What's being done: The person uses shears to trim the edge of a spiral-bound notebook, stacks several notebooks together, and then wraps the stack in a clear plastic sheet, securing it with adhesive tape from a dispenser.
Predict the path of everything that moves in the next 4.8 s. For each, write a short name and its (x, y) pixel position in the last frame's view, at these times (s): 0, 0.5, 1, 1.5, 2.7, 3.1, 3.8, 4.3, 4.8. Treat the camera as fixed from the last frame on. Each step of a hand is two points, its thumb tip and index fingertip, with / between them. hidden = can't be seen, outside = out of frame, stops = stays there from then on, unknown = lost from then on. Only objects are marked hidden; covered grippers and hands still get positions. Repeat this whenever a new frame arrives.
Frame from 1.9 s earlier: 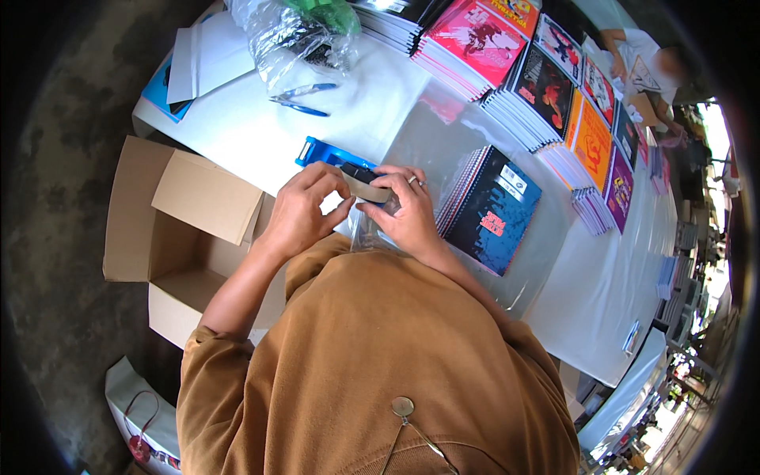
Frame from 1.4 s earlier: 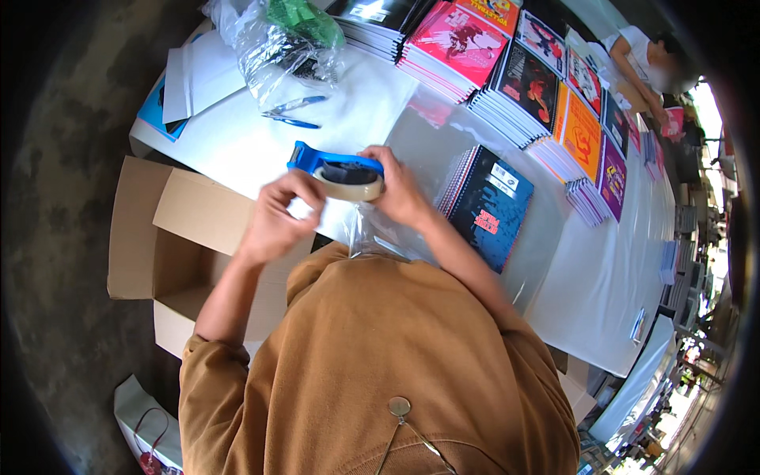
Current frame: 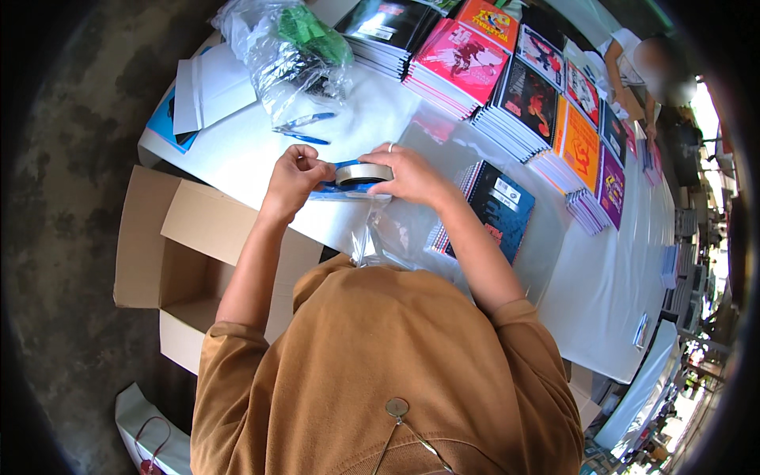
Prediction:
blue tape dispenser with tape roll: (351, 179) (343, 179) (334, 166) stops
left hand: (328, 164)/(318, 160) (294, 176)/(278, 166) (267, 195)/(255, 191) (338, 200)/(328, 189) (324, 187)/(324, 194) (299, 178)/(296, 190) (273, 176)/(266, 183) (268, 178)/(276, 177) (275, 175)/(277, 167)
right hand: (373, 190)/(364, 159) (374, 192)/(362, 156) (365, 161)/(340, 131) (344, 159)/(333, 146) (338, 174)/(342, 105) (337, 174)/(345, 104) (336, 173)/(348, 106) (305, 199)/(303, 158) (338, 174)/(340, 168)

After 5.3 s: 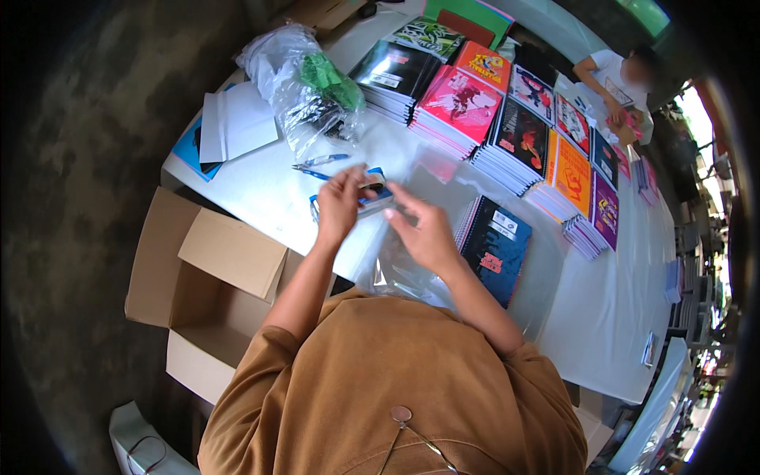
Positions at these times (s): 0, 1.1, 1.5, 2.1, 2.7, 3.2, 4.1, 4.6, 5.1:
blue tape dispenser with tape roll: (362, 194) (362, 194) (342, 199) (349, 179) stops
clear plastic wrapping sheet: (469, 237) (469, 237) (469, 237) (469, 237) (469, 237) (469, 237) (521, 268) (504, 266) (492, 259)
left hand: (357, 173)/(361, 169) (358, 172)/(356, 149) (333, 226)/(310, 193) (325, 180)/(322, 188) (309, 210)/(319, 220) (306, 198)/(293, 184) (418, 211)/(408, 206) (449, 238)/(443, 240) (487, 277)/(487, 271)
right hand: (395, 208)/(392, 186) (541, 312)/(547, 306) (521, 312)/(539, 309) (523, 314)/(542, 308) unknown

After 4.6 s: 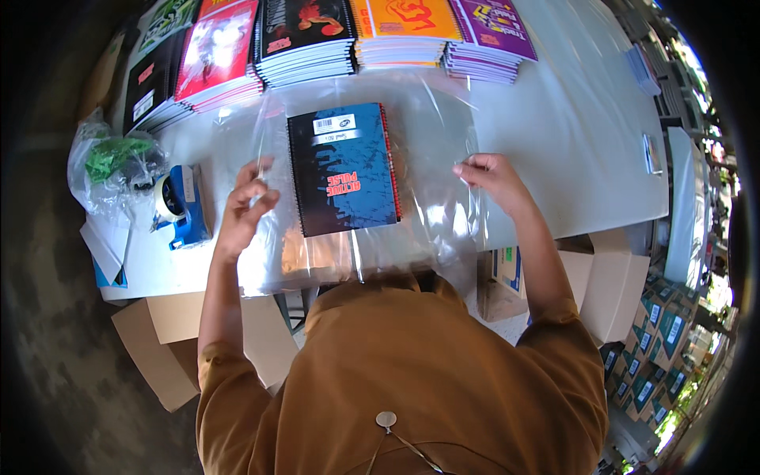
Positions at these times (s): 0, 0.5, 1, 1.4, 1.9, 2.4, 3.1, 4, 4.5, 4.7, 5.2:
stack of spiral notebooks with blue and purple outer covers: (343, 169) (343, 169) (343, 169) (343, 169) (343, 169) (343, 169) (343, 169) (343, 169) (343, 174) (326, 148) (319, 147)
clear plastic wrapping sheet: (362, 178) (350, 180) (352, 183) (353, 182) (355, 174) (355, 174) (357, 175) (348, 178) (344, 167) (328, 139) (320, 136)
left hand: (277, 197)/(270, 206) (362, 195)/(360, 187) (288, 168)/(299, 127) (363, 262)/(346, 237) (164, 253)/(158, 247) (188, 246)/(192, 245) (195, 278)/(199, 285) (320, 164)/(278, 113) (276, 155)/(266, 132) (267, 162)/(253, 129) (386, 187)/(320, 121)
right hand: (455, 172)/(460, 179) (365, 169)/(357, 174) (336, 190)/(342, 184) (328, 196)/(337, 192) (346, 189)/(326, 154) (351, 185)/(330, 136) (349, 187)/(332, 134) (342, 194)/(318, 124) (368, 149)/(391, 100) (345, 157)/(376, 90) (340, 152)/(371, 97)

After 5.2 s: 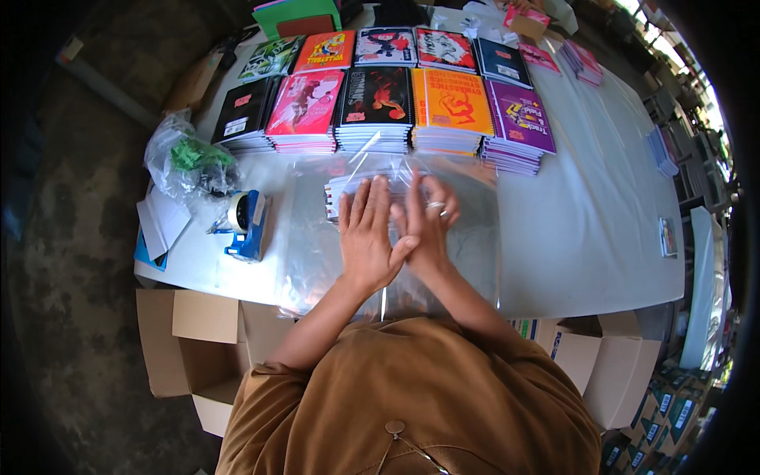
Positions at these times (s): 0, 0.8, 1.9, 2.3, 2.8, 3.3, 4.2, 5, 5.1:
blue tape dispenser with tape roll: (246, 224) (246, 224) (246, 224) (266, 212) (278, 225) (280, 225) (247, 225) stops
stack of spiral notebooks with blue and purple outer covers: (378, 199) (385, 192) (378, 198) (383, 198) (380, 199) (377, 198) (369, 206) (375, 216) (375, 216)
left hand: (420, 236)/(382, 181) (379, 199)/(386, 192) (219, 266)/(231, 258) (227, 233)/(224, 237) (371, 228)/(365, 251) (325, 232)/(307, 237) (196, 241)/(202, 241) (356, 204)/(340, 210) (340, 167)/(322, 179)
right hand: (391, 209)/(420, 172) (398, 204)/(404, 180) (396, 214)/(395, 218) (396, 214)/(400, 221) (394, 216)/(396, 224) (385, 215)/(378, 195) (357, 207)/(359, 167) (393, 188)/(397, 183) (418, 138)/(409, 154)

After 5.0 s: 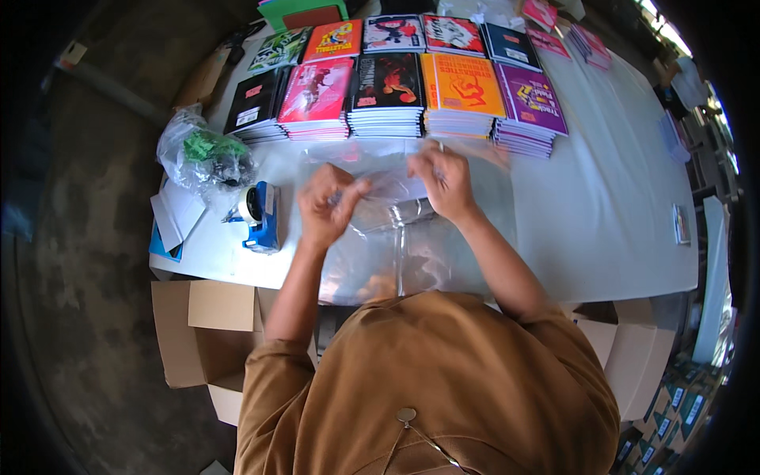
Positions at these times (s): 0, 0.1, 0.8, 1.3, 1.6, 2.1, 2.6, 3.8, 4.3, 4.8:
stack of spiral notebooks with blue and purple outer covers: (386, 198) (386, 198) (387, 183) (395, 178) (387, 183) (385, 191) (386, 178) (372, 188) (554, 196) (606, 226)
clear plastic wrapping sheet: (386, 190) (388, 180) (383, 183) (385, 181) (377, 185) (380, 195) (391, 179) (372, 194) (552, 198) (606, 227)
left hand: (369, 185)/(353, 192) (352, 148)/(334, 160) (374, 212)/(368, 189) (347, 144)/(330, 110) (347, 105)/(345, 88) (395, 225)/(399, 230) (242, 231)/(250, 236) (368, 229)/(360, 252) (340, 248)/(335, 256) (446, 132)/(445, 106)
right hand: (406, 169)/(409, 164) (428, 117)/(420, 134) (399, 171)/(404, 132) (392, 216)/(389, 185) (387, 216)/(382, 188) (410, 205)/(405, 202) (405, 193)/(404, 196) (389, 212)/(370, 173) (587, 225)/(599, 197) (605, 205)/(608, 186)

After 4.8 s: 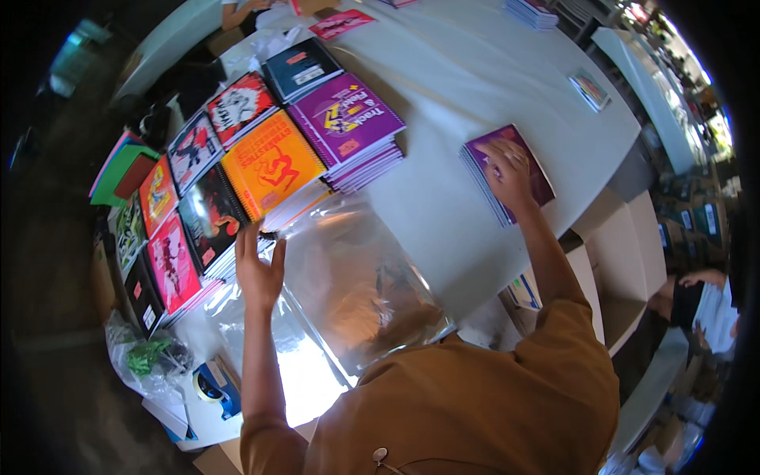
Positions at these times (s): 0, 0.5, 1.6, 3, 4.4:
orange gymnastics notebook: (273, 164) (245, 195) (308, 329) (311, 352) hidden
purple track and field notebook: (347, 119) (392, 137) (311, 296) (343, 334) hidden
pink tennis notebook: (173, 264) (173, 264) (173, 264) (260, 347) (239, 334)
black basketball notebook: (214, 217) (214, 217) (214, 217) (301, 274) (277, 297)
plain black notebook with red logo: (144, 292) (144, 292) (144, 292) (144, 292) (299, 342)
left hand: (279, 240)/(260, 217) (219, 230)/(222, 228) (298, 339)/(284, 320) (290, 377)/(282, 358) (305, 354)/(300, 329)
right hand: (491, 161)/(481, 142) (439, 139)/(432, 132) (344, 318)/(333, 293) (328, 275)/(329, 269) (319, 322)/(307, 285)

